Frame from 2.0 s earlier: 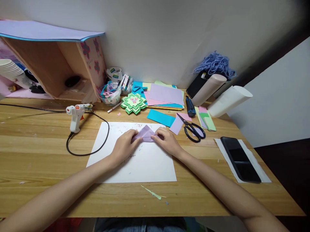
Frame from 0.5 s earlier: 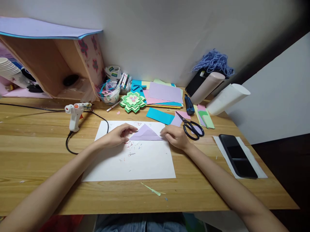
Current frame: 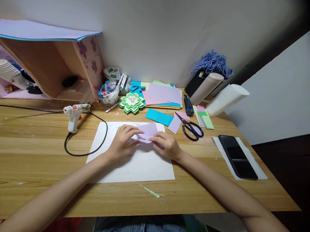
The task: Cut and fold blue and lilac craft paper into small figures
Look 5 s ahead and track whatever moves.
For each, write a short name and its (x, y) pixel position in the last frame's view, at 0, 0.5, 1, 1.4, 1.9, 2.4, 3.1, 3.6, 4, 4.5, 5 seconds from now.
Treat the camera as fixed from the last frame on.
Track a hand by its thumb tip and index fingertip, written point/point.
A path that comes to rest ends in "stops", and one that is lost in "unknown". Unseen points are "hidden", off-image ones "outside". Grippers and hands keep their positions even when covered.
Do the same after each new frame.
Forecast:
lilac origami paper square: (147, 133) (145, 136) (143, 134) (141, 134) (141, 134) (140, 134) (140, 134) (140, 131) (140, 134) stops
left hand: (140, 141)/(144, 134) (137, 144)/(139, 142) (138, 136)/(136, 137) (136, 137)/(136, 133) (135, 135)/(134, 133) (135, 134)/(130, 134) (134, 134)/(131, 134) (135, 144)/(146, 139) (126, 147)/(132, 141) (123, 147)/(128, 141) (126, 151)/(128, 143)
right hand: (153, 143)/(149, 142) (155, 148)/(151, 140) (150, 133)/(152, 135) (146, 130)/(149, 132) (146, 129)/(149, 130) (146, 128)/(149, 130) (146, 128)/(150, 131) (147, 128)/(149, 129) (148, 127)/(148, 127) (155, 139)/(153, 141) (161, 136)/(159, 140)

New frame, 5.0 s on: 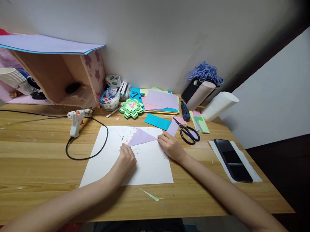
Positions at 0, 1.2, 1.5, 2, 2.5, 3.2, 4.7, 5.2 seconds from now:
lilac origami paper square: (141, 137) (142, 138) (143, 137) (145, 149) (139, 142) (139, 142) (145, 138) (147, 140)
left hand: (126, 154)/(128, 148) (138, 146)/(134, 133) (137, 139)/(136, 138) (145, 150)/(144, 139) (137, 136)/(138, 139) (138, 138)/(141, 135) (140, 138)/(147, 141) (143, 141)/(149, 142)
right hand: (160, 140)/(158, 144) (149, 142)/(150, 133) (152, 140)/(151, 138) (153, 144)/(144, 145) (150, 148)/(148, 148) (150, 147)/(148, 147) (149, 146)/(147, 144) (149, 146)/(145, 143)

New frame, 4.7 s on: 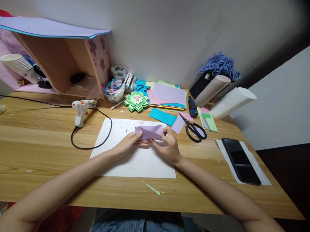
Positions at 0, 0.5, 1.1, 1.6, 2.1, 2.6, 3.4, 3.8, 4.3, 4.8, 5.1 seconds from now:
lilac origami paper square: (149, 132) (151, 133) (147, 141) (148, 140) (146, 142) (146, 135) (143, 138) (142, 137) (142, 141) (143, 137) (145, 142)
left hand: (144, 132)/(151, 135) (147, 134)/(153, 136) (146, 132)/(149, 137) (144, 132)/(146, 139) (146, 136)/(147, 138) (147, 136)/(146, 138) (148, 136)/(148, 140) (149, 137)/(149, 138) (147, 138)/(147, 138) (143, 134)/(141, 131) (142, 136)/(142, 132)
right hand: (153, 139)/(151, 138) (153, 140)/(149, 137) (151, 141)/(145, 139) (154, 138)/(149, 137) (153, 141)/(148, 139) (151, 140)/(154, 135) (150, 142)/(150, 140) (151, 140)/(151, 139) (150, 143)/(152, 141) (148, 151)/(156, 140) (148, 143)/(150, 142)

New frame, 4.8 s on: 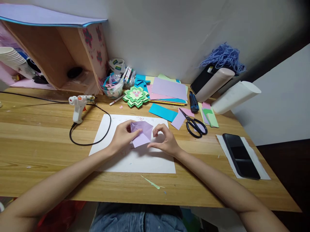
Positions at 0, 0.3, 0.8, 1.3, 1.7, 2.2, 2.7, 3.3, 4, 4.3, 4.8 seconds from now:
lilac origami paper square: (142, 133) (145, 138) (147, 139) (147, 135) (148, 152) (146, 154) (147, 152) (147, 157) (148, 155) (147, 151) (142, 133)
left hand: (142, 130)/(140, 127) (141, 132)/(142, 128) (143, 134)/(144, 127) (141, 127)/(139, 136) (147, 142)/(145, 143) (145, 145)/(145, 139) (145, 146)/(145, 138) (146, 154)/(141, 153) (147, 155)/(146, 147) (147, 152)/(145, 147) (143, 132)/(140, 128)
right hand: (147, 147)/(155, 136) (148, 139)/(150, 138) (150, 135)/(152, 132) (160, 125)/(152, 128) (146, 139)/(144, 137) (145, 141)/(144, 139) (145, 141)/(144, 137) (144, 142)/(142, 138) (146, 144)/(144, 144) (148, 132)/(147, 139) (146, 145)/(145, 130)

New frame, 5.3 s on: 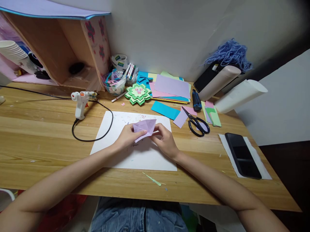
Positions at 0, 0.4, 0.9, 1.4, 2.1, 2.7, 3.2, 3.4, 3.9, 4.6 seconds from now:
lilac origami paper square: (144, 129) (143, 130) (144, 129) (145, 129) (144, 126) (143, 127) (143, 127) (142, 127) (142, 130) (142, 136)
left hand: (148, 131)/(146, 130) (151, 133)/(149, 133) (149, 131)/(150, 132) (153, 136)/(152, 133) (149, 129)/(148, 130) (147, 126)/(148, 130) (150, 129)/(146, 132) (150, 134)/(147, 132) (149, 136)/(148, 135) (148, 139)/(149, 135)
right hand: (149, 136)/(151, 133) (149, 136)/(149, 131) (152, 132)/(151, 133) (150, 132)/(154, 132) (149, 134)/(153, 131) (151, 131)/(152, 134) (150, 131)/(150, 137) (153, 128)/(151, 133) (153, 134)/(153, 131) (155, 135)/(153, 133)

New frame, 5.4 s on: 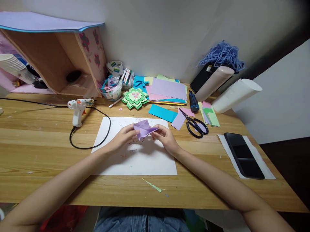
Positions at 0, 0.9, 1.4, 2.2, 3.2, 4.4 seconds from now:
lilac origami paper square: (144, 130) (145, 137) (144, 140) (137, 137) (142, 131) (142, 135)
left hand: (141, 132)/(147, 126) (143, 133)/(140, 135) (143, 136)/(140, 133) (142, 137)/(142, 131) (134, 121)/(147, 132) (151, 144)/(147, 138)
right hand: (151, 133)/(151, 133) (149, 134)/(148, 133) (149, 137)/(149, 137) (146, 141)/(147, 136) (149, 136)/(149, 136) (150, 135)/(152, 129)

